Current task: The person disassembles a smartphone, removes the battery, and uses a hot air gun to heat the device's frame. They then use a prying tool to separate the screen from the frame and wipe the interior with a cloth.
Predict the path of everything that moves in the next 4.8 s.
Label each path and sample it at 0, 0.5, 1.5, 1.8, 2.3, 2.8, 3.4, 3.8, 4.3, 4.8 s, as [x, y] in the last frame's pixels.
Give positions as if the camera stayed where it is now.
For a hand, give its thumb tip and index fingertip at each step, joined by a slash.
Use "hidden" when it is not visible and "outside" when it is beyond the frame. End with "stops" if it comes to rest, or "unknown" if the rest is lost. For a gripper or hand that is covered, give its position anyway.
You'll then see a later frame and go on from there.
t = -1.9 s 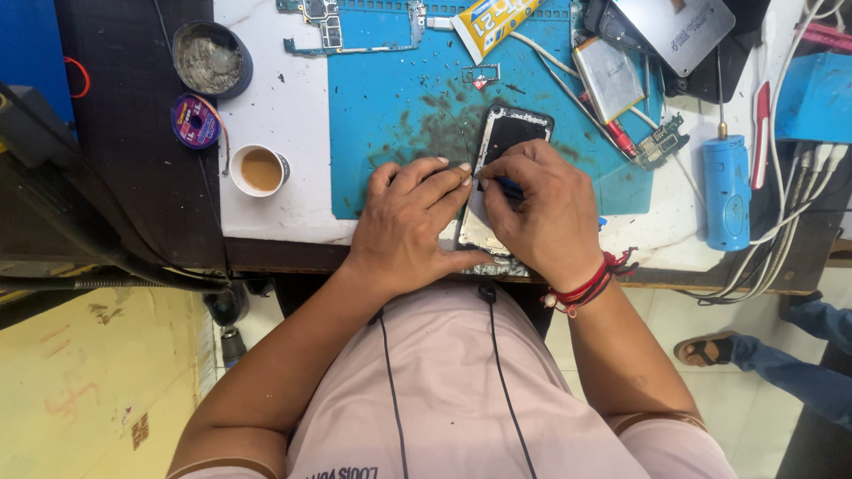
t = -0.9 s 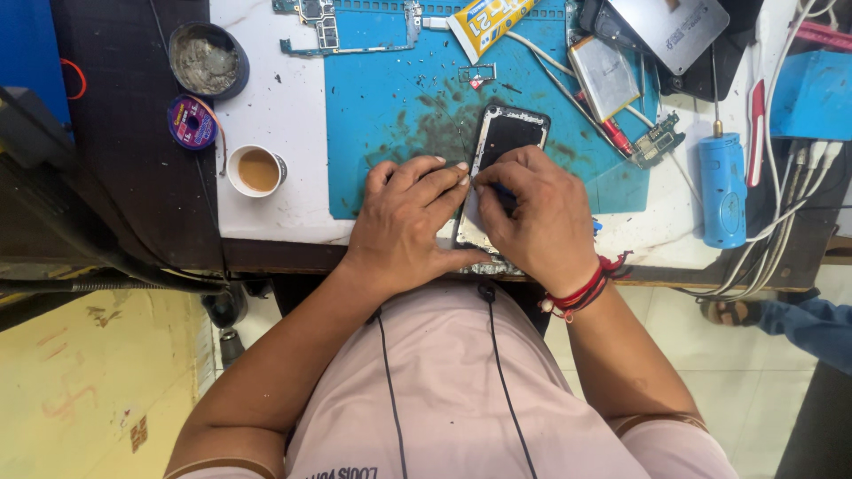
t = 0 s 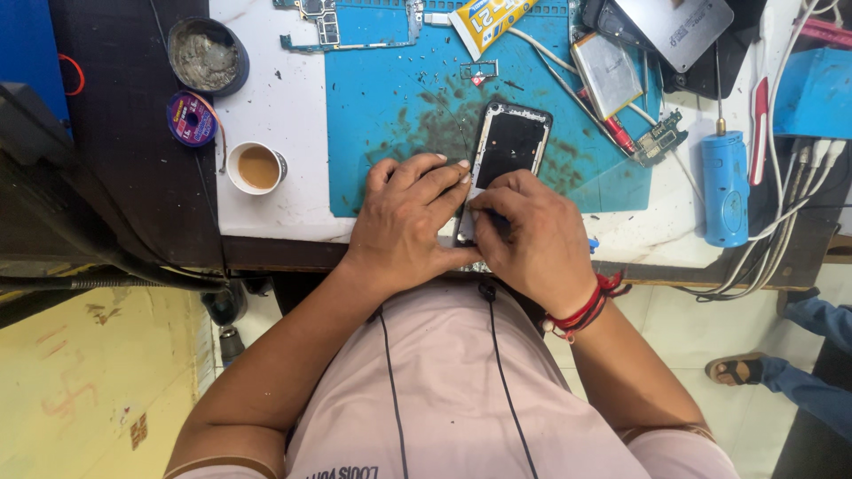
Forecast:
smartphone frame: [501, 173] [502, 174] [509, 172] [507, 153] [490, 142] stops
blue prying tool: [503, 224] [498, 246] [604, 208] [620, 161] [563, 150] [557, 149] [522, 182] [534, 172] [550, 158] [546, 167]
left hand: [478, 258]/[465, 185] [468, 249]/[467, 185] [500, 243]/[456, 152] [473, 171]/[477, 145] [446, 187]/[468, 155] stops
right hand: [481, 218]/[477, 205] [475, 239]/[470, 229] [550, 192]/[559, 178] [577, 167]/[597, 114] [543, 139]/[545, 127] [537, 133]/[539, 121] [502, 166]/[503, 153] [470, 211]/[467, 196] [528, 148]/[533, 138] [499, 190]/[491, 169]

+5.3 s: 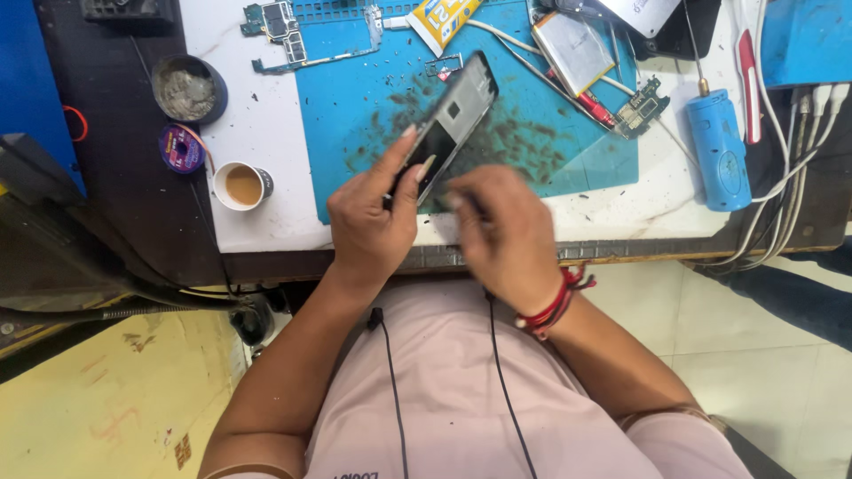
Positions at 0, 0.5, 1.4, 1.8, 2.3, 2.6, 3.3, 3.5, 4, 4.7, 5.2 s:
smartphone frame: [442, 130] [427, 150] [405, 126] [413, 139] [394, 127] [397, 130] [408, 141] [414, 147] [430, 147] [457, 145] [461, 145]
blue prying tool: [520, 158] [516, 169] hidden hidden [489, 180] [487, 181] [468, 207] [470, 212] [563, 130] hidden hidden
left hand: [418, 168]/[406, 127] [429, 146]/[436, 92] [340, 160]/[428, 80] [355, 192]/[433, 99] [321, 163]/[417, 86] [332, 172]/[419, 90] [347, 197]/[426, 92] [362, 216]/[432, 102] [399, 158]/[398, 134] [430, 180]/[424, 148] [438, 181]/[434, 153]
right hand: [455, 204]/[457, 186] [471, 176]/[471, 147] [464, 172]/[455, 155] [452, 223]/[434, 198] [465, 173]/[462, 157] [463, 172]/[462, 156] [446, 202]/[444, 186] [449, 206]/[443, 194] [510, 129]/[514, 115] [525, 131]/[520, 115] [497, 169]/[482, 143]

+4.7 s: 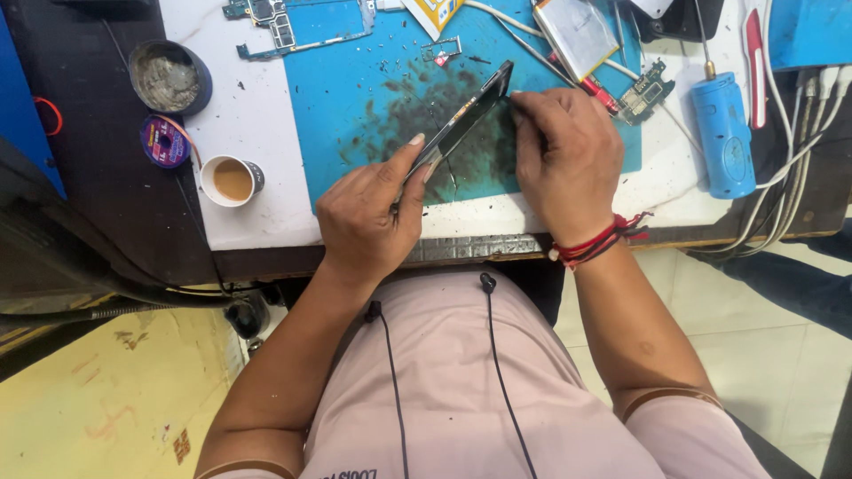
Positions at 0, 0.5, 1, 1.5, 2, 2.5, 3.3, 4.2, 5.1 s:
smartphone frame: [453, 133] [457, 133] [452, 130] [458, 112] [460, 110] [460, 110] [462, 110] [453, 94] [398, 106]
blue prying tool: hidden hidden hidden [540, 102] [537, 102] [538, 101] [517, 128] [513, 167] hidden
left hand: [425, 170]/[419, 136] [434, 171]/[430, 142] [426, 166]/[420, 135] [435, 158]/[428, 123] [440, 158]/[431, 125] [439, 158]/[430, 125] [440, 158]/[431, 125] [421, 145]/[411, 117] [344, 180]/[415, 63]
right hand: [523, 117]/[518, 100] [495, 157]/[478, 131] [437, 230]/[424, 213] [517, 90]/[517, 80] [520, 93]/[518, 81] [522, 93]/[518, 81] [493, 119]/[494, 110] [461, 167]/[473, 137] [473, 157]/[465, 142]

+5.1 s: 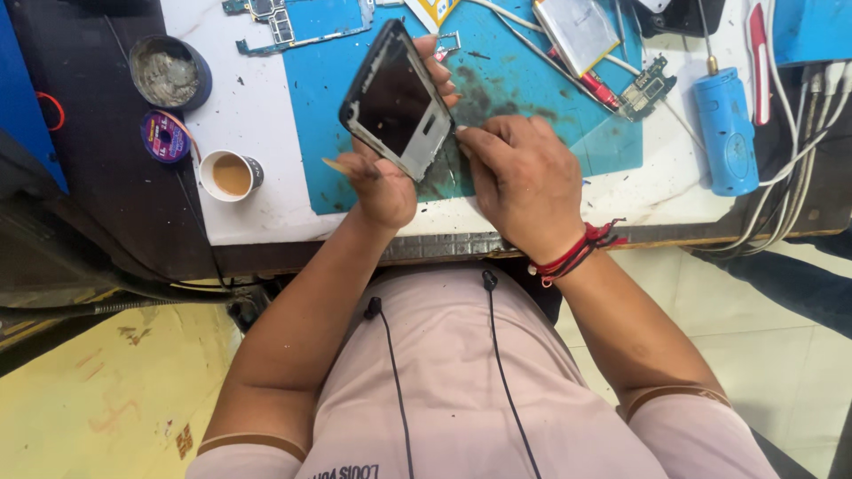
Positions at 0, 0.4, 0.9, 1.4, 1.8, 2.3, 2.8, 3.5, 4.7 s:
smartphone frame: [397, 102] [403, 115] [404, 116] [406, 121] [402, 120] [406, 123] [406, 123] [415, 130] [389, 108]
left hand: [342, 176]/[414, 60] [367, 206]/[414, 66] [368, 209]/[428, 67] [365, 216]/[429, 76] [361, 215]/[401, 65] [374, 223]/[419, 71] [376, 219]/[425, 75] [392, 226]/[439, 76] [313, 154]/[411, 53]
right hand: [473, 154]/[464, 139] [459, 192]/[442, 165] [463, 171]/[448, 143] [463, 184]/[448, 150] [479, 157]/[477, 139] [470, 151]/[469, 135] [469, 152]/[466, 134] [458, 174]/[453, 154] [491, 160]/[501, 124]

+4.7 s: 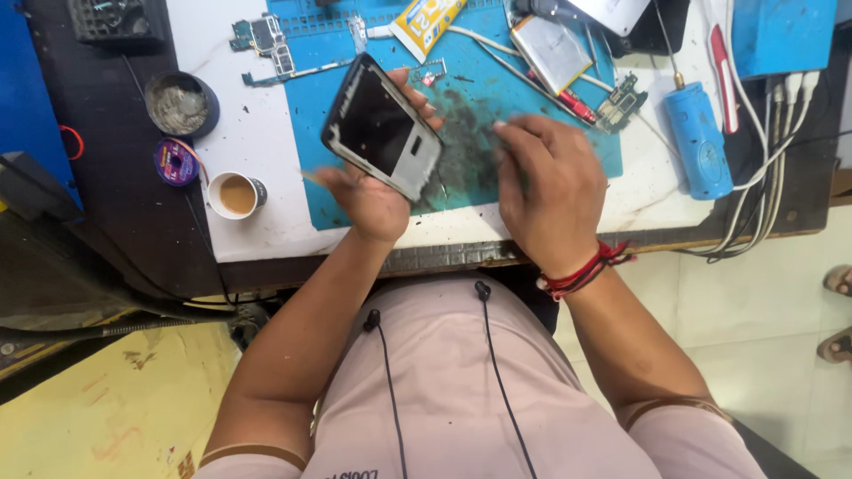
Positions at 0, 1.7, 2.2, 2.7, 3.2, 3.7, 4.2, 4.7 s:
smartphone frame: [382, 129] [423, 183] [272, 175] [332, 198] [420, 175] [422, 176] [417, 177] [424, 177]
dirty grey cloth: hidden hidden hidden [643, 165] [496, 171] [469, 164] [403, 124] [416, 133]
left hand: [312, 173]/[401, 80] [342, 137]/[443, 111] [131, 229]/[264, 116] [284, 189]/[319, 140] [361, 209]/[359, 168] [476, 237]/[461, 207] [471, 230]/[464, 207] [474, 229]/[463, 210]

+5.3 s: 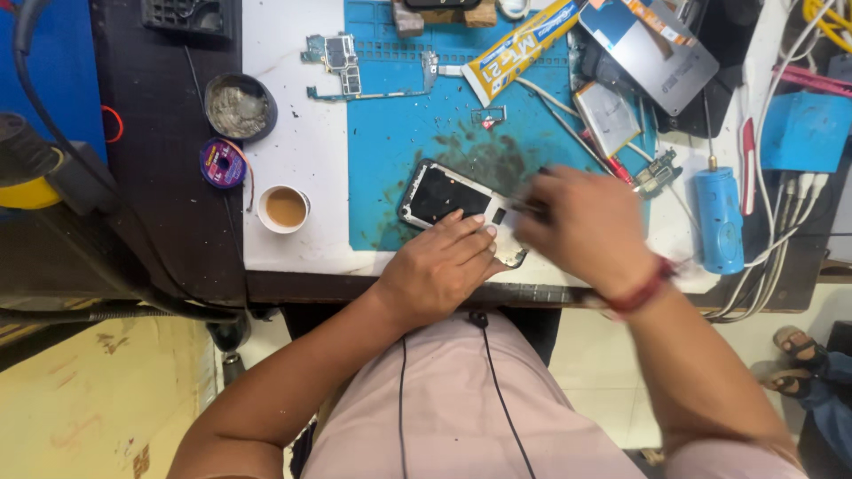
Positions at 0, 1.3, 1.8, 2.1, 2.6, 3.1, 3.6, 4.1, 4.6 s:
smartphone frame: [466, 213] [466, 212] [466, 212] [466, 210] [473, 209] [483, 188] [470, 217] [440, 206] [437, 212]
dirty grey cloth: [524, 206] [528, 239] [531, 238] [532, 219] [557, 264] [576, 256] [561, 227] [431, 174] [420, 167]
left hand: [502, 271]/[494, 249] [500, 265]/[492, 244] [498, 266]/[493, 246] [499, 268]/[493, 245] [508, 265]/[543, 188] [447, 160]/[426, 146] [434, 256]/[398, 194] [487, 269]/[480, 234] [484, 265]/[476, 234]
right hand: [513, 217]/[525, 205] [536, 228]/[537, 224] [530, 239]/[533, 236] [533, 241]/[536, 237] [583, 263]/[584, 254] [605, 258]/[608, 246] [587, 244]/[595, 222] [451, 185]/[441, 163] [429, 168]/[434, 161]

